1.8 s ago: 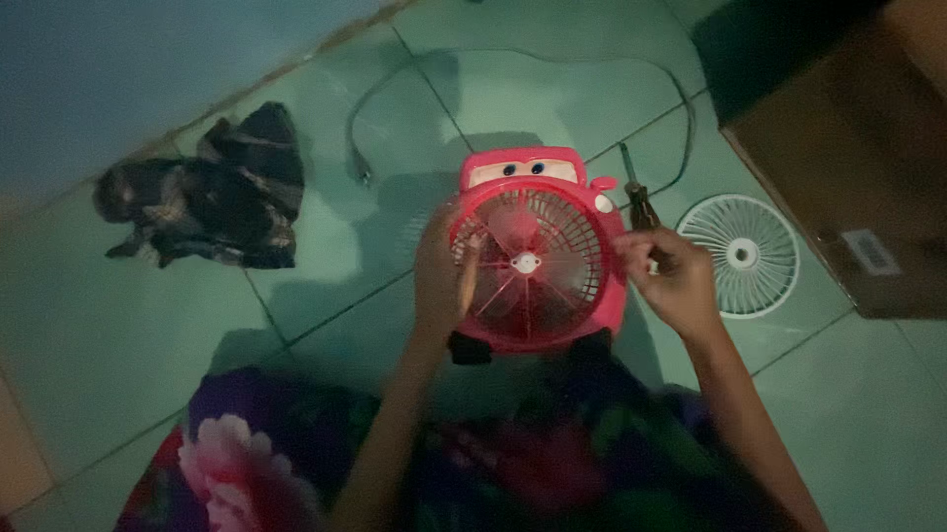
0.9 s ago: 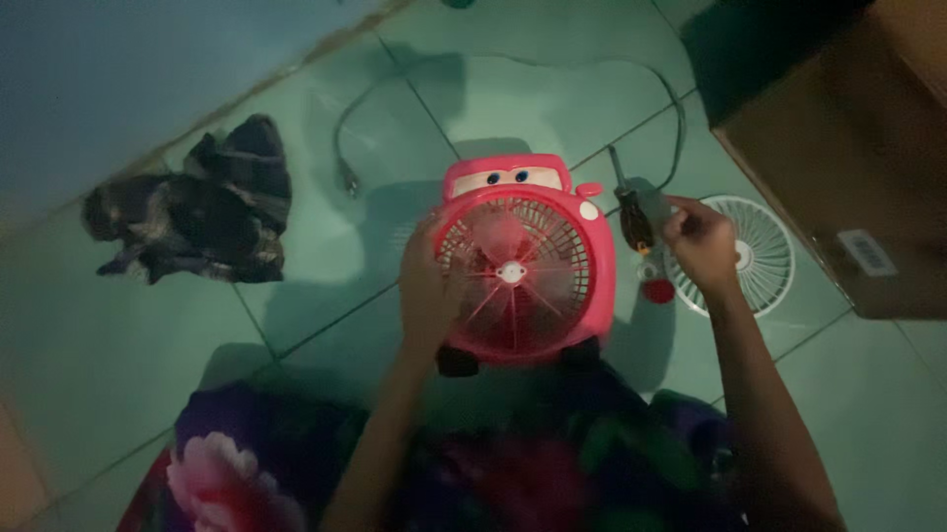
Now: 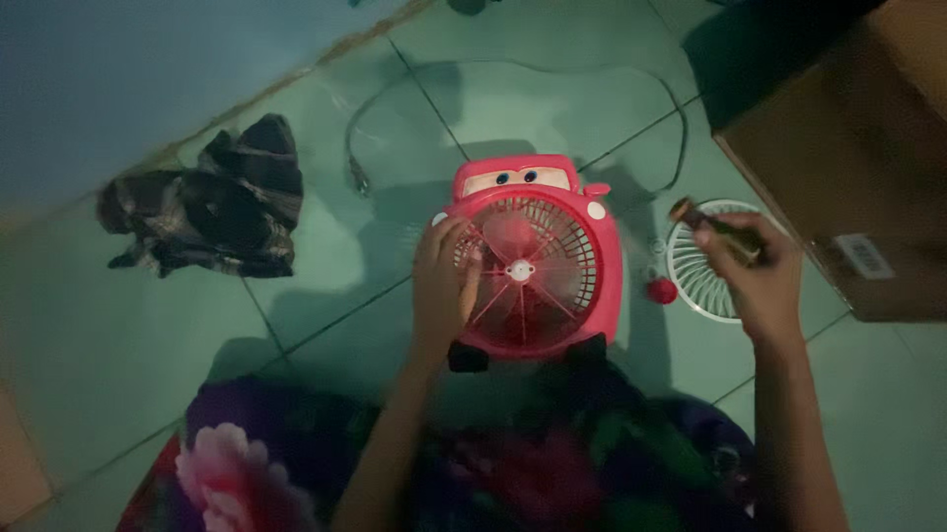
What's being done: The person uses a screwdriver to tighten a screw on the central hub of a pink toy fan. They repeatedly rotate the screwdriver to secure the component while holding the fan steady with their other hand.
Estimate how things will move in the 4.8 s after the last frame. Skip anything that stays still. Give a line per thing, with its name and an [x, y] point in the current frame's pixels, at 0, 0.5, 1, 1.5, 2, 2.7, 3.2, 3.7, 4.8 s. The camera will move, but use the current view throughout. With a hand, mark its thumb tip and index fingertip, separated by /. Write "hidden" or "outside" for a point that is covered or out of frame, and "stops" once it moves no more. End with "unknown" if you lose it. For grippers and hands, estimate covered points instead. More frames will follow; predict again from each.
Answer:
black and orange screwdriver: [722, 233] [650, 259] [603, 241] [588, 241] [576, 246] [554, 254] [552, 252] [558, 262] [562, 264]
left hand: [475, 255]/[463, 224] [486, 258]/[482, 224] [501, 265]/[489, 235] [512, 275]/[489, 235] [498, 267]/[488, 236] stops
right hand: [700, 241]/[712, 228] [644, 272]/[664, 253] [595, 245]/[617, 227] [579, 244]/[603, 227] [568, 253]/[595, 237] [569, 278]/[569, 238] [567, 222]/[607, 210] [570, 252]/[620, 240] [586, 247]/[628, 235]

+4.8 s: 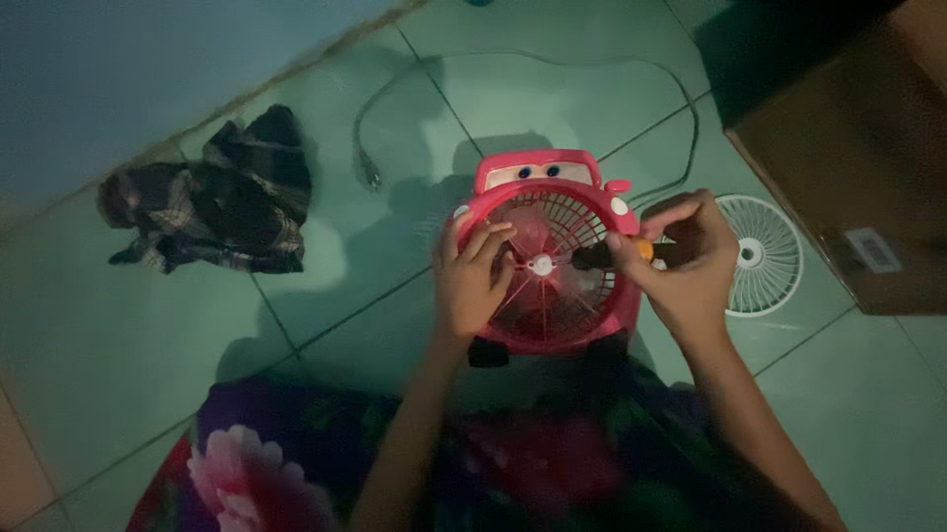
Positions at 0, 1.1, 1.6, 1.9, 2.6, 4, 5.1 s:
black and orange screwdriver: [608, 254] [592, 243] [597, 243] [577, 242] [592, 258] [595, 241] [597, 233]
right hand: [611, 238]/[653, 226] [605, 241]/[603, 218] [595, 250]/[611, 219] [583, 258]/[607, 231] [586, 267]/[597, 248] [616, 240]/[639, 214] [619, 231]/[633, 208]

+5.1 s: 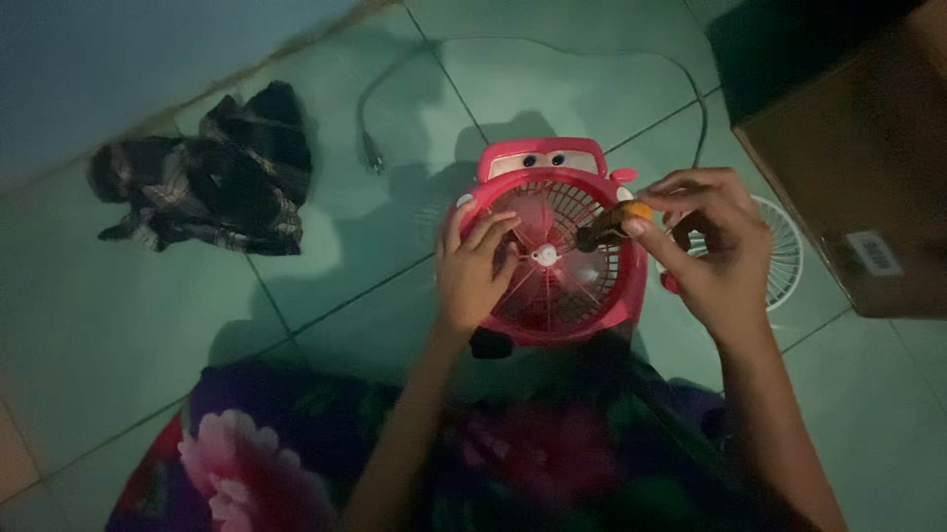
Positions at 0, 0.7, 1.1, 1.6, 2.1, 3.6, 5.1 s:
black and orange screwdriver: [607, 228] [599, 235] [601, 231] [601, 234] [612, 232] [592, 247] [602, 241]
right hand: [630, 226]/[644, 204] [620, 240]/[635, 208] [624, 234]/[643, 206] [595, 237]/[622, 204] [606, 228]/[649, 199] [575, 253]/[618, 228] [600, 232]/[632, 213]

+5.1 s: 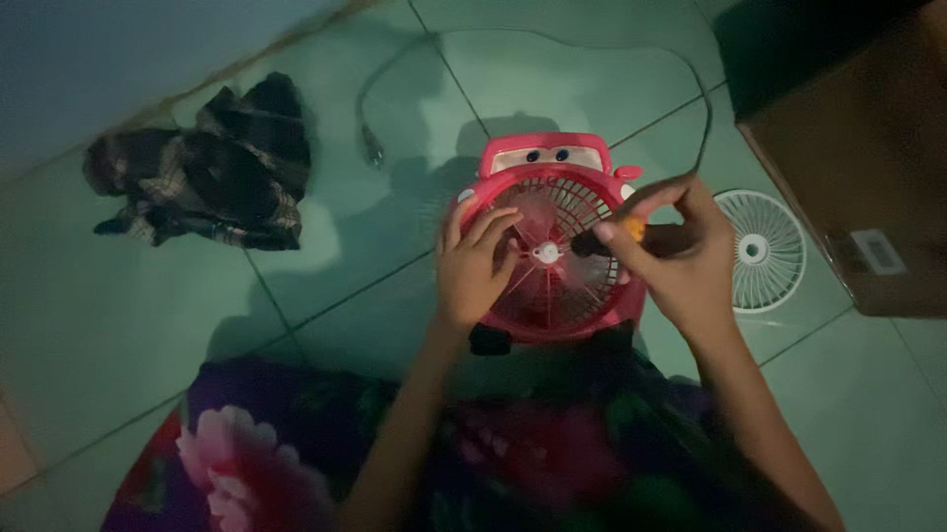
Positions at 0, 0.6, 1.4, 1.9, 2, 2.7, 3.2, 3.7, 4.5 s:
black and orange screwdriver: [604, 236] [586, 244] [591, 219] [591, 220] [590, 214] [431, 139] [431, 139] [398, 100] [593, 199]
left hand: [515, 245]/[515, 216] [514, 245]/[515, 216] [513, 244]/[514, 215] [513, 247]/[511, 214] [512, 244]/[513, 215] [518, 243]/[501, 207] [416, 160]/[381, 129] [403, 123]/[383, 102] [575, 242]/[557, 202]
right hand: [602, 228]/[635, 208] [583, 251]/[611, 221] [614, 218]/[616, 187] [616, 218]/[634, 198] [616, 218]/[632, 192] [563, 173]/[571, 177] [608, 177]/[613, 212] [630, 175]/[623, 219] [603, 216]/[606, 200]

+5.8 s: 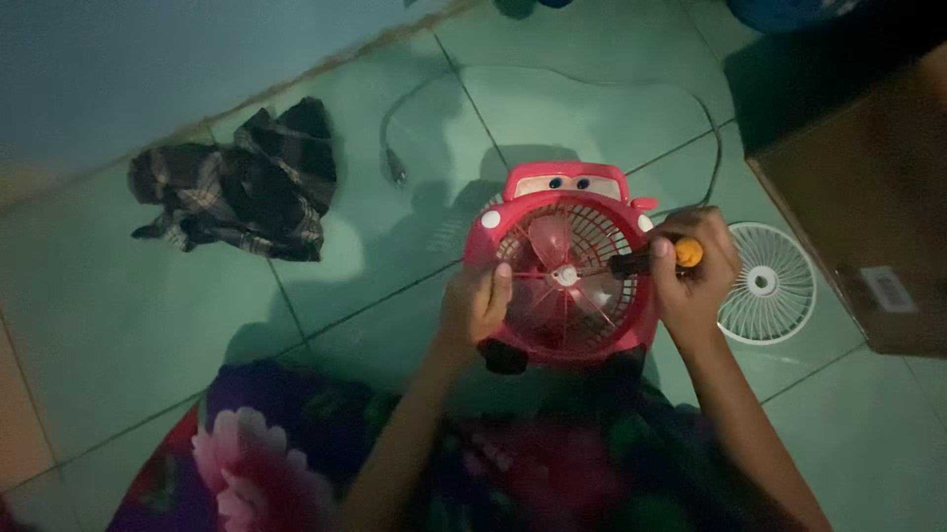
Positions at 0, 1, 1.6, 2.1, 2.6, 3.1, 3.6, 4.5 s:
black and orange screwdriver: [648, 260] [613, 261] [620, 276] [623, 256] [625, 277] [623, 265] [620, 279] [630, 275]
left hand: [506, 267]/[504, 282] [519, 253]/[494, 206] [507, 243]/[500, 203] [507, 248]/[499, 206] [507, 245]/[498, 205] [504, 245]/[498, 205] [502, 253]/[499, 205] [501, 252]/[498, 205]
right hand: [655, 236]/[661, 234] [643, 270]/[634, 234] [622, 275]/[668, 247] [663, 255]/[644, 234] [635, 282]/[671, 235] [664, 271]/[637, 261] [616, 292]/[641, 245] [622, 270]/[644, 257]

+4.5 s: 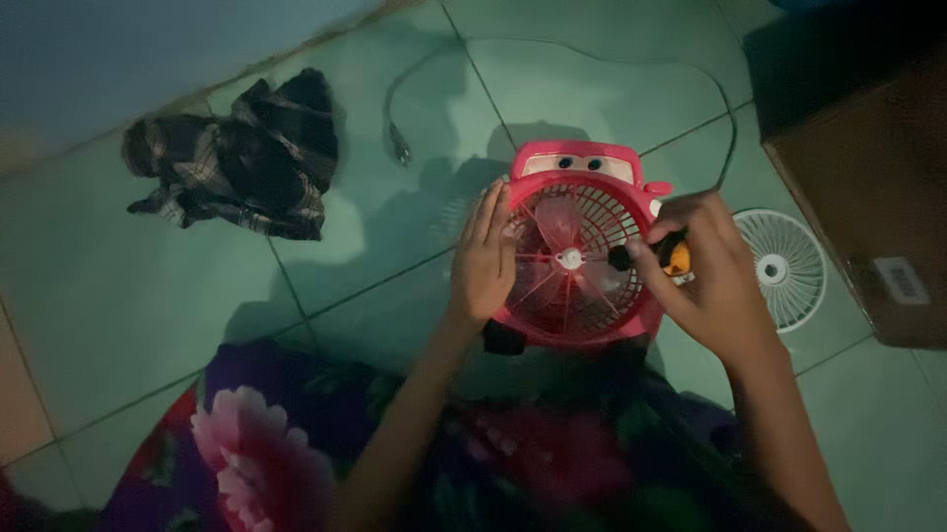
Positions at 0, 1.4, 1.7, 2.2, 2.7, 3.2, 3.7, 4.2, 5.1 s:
black and orange screwdriver: [644, 257] [639, 247] [639, 249] [643, 242] [642, 250] [641, 232] [633, 236] [631, 238] [625, 246]
right hand: [634, 252]/[658, 239] [632, 253]/[668, 216] [620, 261]/[666, 219] [628, 243]/[676, 202] [641, 232]/[660, 221] [627, 252]/[651, 207] [658, 255]/[634, 213] [610, 254]/[648, 208] [623, 275]/[622, 231]

